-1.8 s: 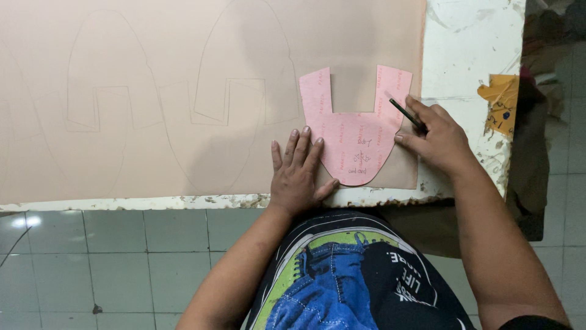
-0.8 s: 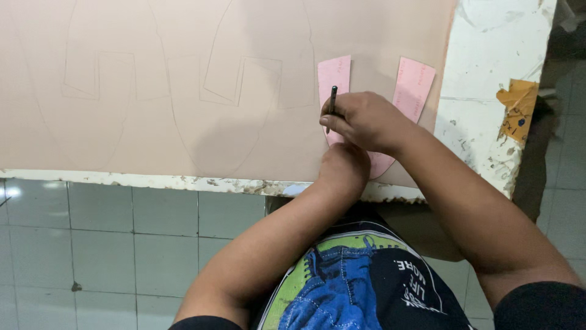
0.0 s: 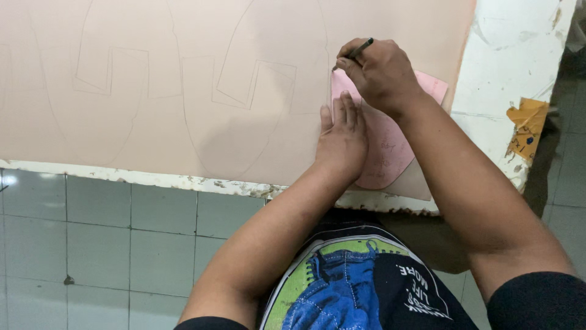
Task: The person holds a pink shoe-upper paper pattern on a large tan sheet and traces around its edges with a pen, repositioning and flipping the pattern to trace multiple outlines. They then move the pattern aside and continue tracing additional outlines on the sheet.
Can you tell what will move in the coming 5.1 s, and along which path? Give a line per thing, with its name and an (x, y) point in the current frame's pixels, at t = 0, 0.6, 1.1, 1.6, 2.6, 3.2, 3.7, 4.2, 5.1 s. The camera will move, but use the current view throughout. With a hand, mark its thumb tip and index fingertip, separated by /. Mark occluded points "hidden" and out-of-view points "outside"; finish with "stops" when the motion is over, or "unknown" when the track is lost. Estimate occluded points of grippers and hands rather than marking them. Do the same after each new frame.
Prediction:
pink shoe-upper paper pattern: (385, 139) (383, 135) (381, 137) (379, 138) (375, 137) (378, 128) (382, 128) (370, 142) (262, 154)
dark green pencil: (353, 54) (392, 90) (434, 100) (457, 65) (402, 203) (356, 141) (430, 130) (418, 166) (326, 157)
left hand: (353, 140)/(353, 103) (357, 173)/(352, 106) (373, 139)/(387, 124) (369, 137)/(388, 122) (355, 170)/(354, 106) (332, 115)/(347, 108) (336, 134)/(335, 119) (347, 152)/(352, 147) (215, 172)/(229, 181)
right hand: (339, 60)/(343, 57) (376, 92)/(377, 91) (420, 103)/(423, 105) (441, 66)/(442, 66) (389, 200)/(393, 193) (342, 143)/(348, 136) (427, 145)/(422, 136) (412, 174)/(413, 158) (318, 173)/(311, 162)

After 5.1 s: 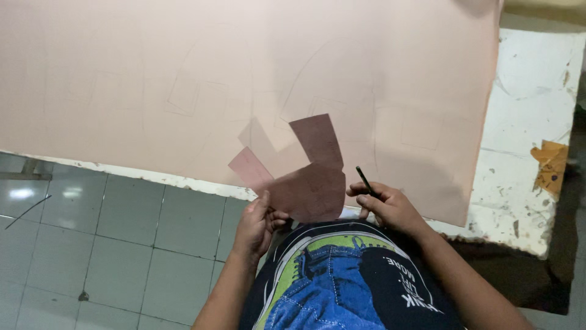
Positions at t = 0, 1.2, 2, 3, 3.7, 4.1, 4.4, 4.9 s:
pink shoe-upper paper pattern: (302, 182) (340, 153) (299, 158) (403, 164) (414, 151) stops
dark green pencil: (368, 186) (375, 169) (338, 170) (436, 206) (462, 248) (449, 254) stops
left hand: (265, 193)/(275, 202) (205, 180)/(197, 157) (177, 167)/(174, 149) (161, 163)/(154, 141) (159, 164)/(150, 142) stops
right hand: (360, 200)/(353, 190) (357, 166)/(360, 173) (320, 174)/(321, 175) (425, 200)/(434, 193) (467, 231)/(460, 228) (435, 224)/(441, 225) (431, 220)/(436, 220) (430, 223)/(435, 223)

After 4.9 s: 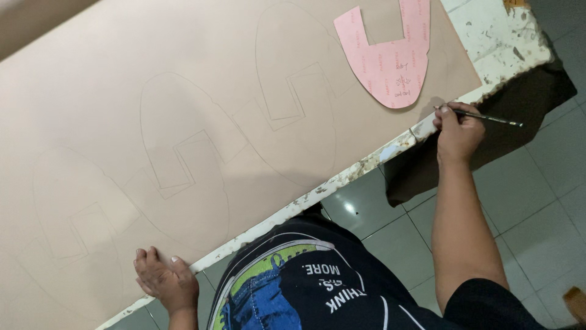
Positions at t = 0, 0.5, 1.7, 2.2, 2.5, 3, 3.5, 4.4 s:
dark green pencil: (479, 116) (409, 66) (336, 36) (368, 178) (366, 177) (371, 161) (195, 66) (232, 128)
left hand: (177, 259)/(151, 247) (203, 261)/(150, 249) (205, 262)/(152, 251) (207, 258)/(151, 246) (208, 256)/(159, 246) (177, 304)/(153, 290) (153, 294)/(124, 285) (127, 301)/(116, 289)
right hand: (444, 108)/(448, 105) (372, 64)/(374, 56) (303, 43)/(302, 38) (334, 181)/(335, 177) (333, 176)/(335, 172) (337, 153)/(336, 148) (166, 79)/(165, 72) (203, 141)/(202, 134)

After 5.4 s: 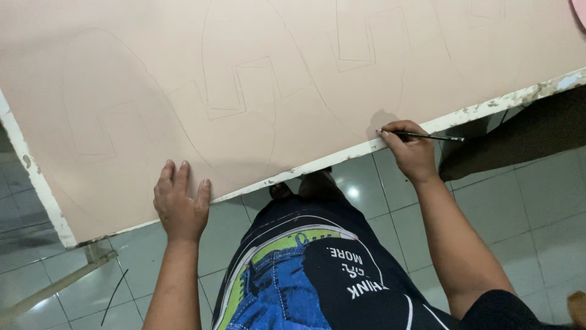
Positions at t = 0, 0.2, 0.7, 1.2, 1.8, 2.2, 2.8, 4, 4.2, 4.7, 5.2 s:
dark green pencil: (421, 136) (420, 120) outside outside (307, 174) (303, 192) (300, 159) (123, 37) (158, 162) (163, 213) (169, 195)
left hand: (204, 183)/(185, 166) (181, 171)/(174, 165) (170, 169)/(163, 170) (172, 171)/(163, 171) (168, 177)/(165, 165) (135, 198)/(128, 182) (122, 189)/(113, 172) (109, 173)/(101, 162) (95, 175)/(94, 159) (98, 193)/(90, 177) (96, 193)/(91, 178)
right hand: (386, 133)/(387, 129) (381, 113)/(381, 108) outside outside (275, 171)/(278, 166) (273, 184)/(277, 180) (266, 154)/(269, 149) (92, 52)/(89, 49) (139, 180)/(130, 177) (145, 227)/(136, 224) (151, 210)/(148, 211)

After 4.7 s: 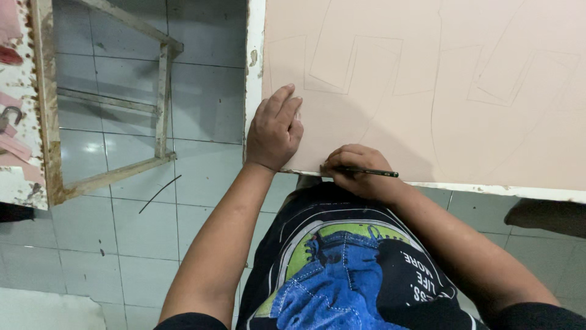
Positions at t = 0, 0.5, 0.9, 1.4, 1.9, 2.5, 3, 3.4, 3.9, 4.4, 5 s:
dark green pencil: (361, 171) (377, 155) outside hidden hidden (581, 24) outside outside outside outside outside
large tan sheet: (425, 92) (425, 92) (425, 92) (425, 92) (425, 92) (425, 92) (551, 29) (579, 25) outside (567, 58) (543, 51)
left hand: (295, 118)/(298, 99) (292, 118)/(295, 100) (295, 114)/(294, 98) (415, 147)/(398, 119) (427, 143)/(410, 112) (396, 137)/(385, 113) (287, 123)/(251, 120) (271, 131)/(260, 135) (261, 136)/(258, 137) (232, 89)/(230, 91) (245, 125)/(238, 125)
right hand: (332, 175)/(326, 168) (349, 161)/(343, 160) outside outside outside (576, 50)/(585, 18) outside outside outside outside outside

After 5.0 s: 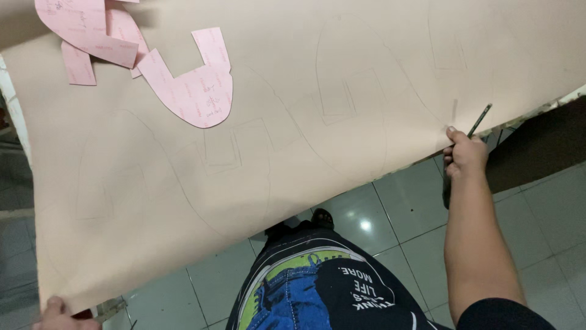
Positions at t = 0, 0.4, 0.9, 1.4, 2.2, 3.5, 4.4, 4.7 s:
pink shoe-upper paper pattern: (192, 84) (192, 84) (192, 84) (192, 84) (203, 93) (191, 103) (188, 106) (212, 98)
dark green pencil: (476, 125) (484, 139) (502, 148) (379, 134) (367, 127) (397, 129) (393, 133) (378, 137)
large tan sheet: (284, 110) (294, 104) (286, 89) stops
left hand: (53, 279)/(56, 279) (97, 289)/(97, 290) (104, 287)/(87, 308) (216, 213)/(198, 196) (223, 111)/(161, 99) (169, 123)/(159, 117) (164, 127)/(157, 119) (197, 126)/(197, 120)
right hand: (450, 128)/(452, 137) (457, 138)/(458, 147) (485, 133)/(491, 136) (373, 149)/(379, 124) (358, 149)/(369, 125) (382, 155)/(392, 133) (375, 156)/(388, 135) (370, 155)/(380, 136)

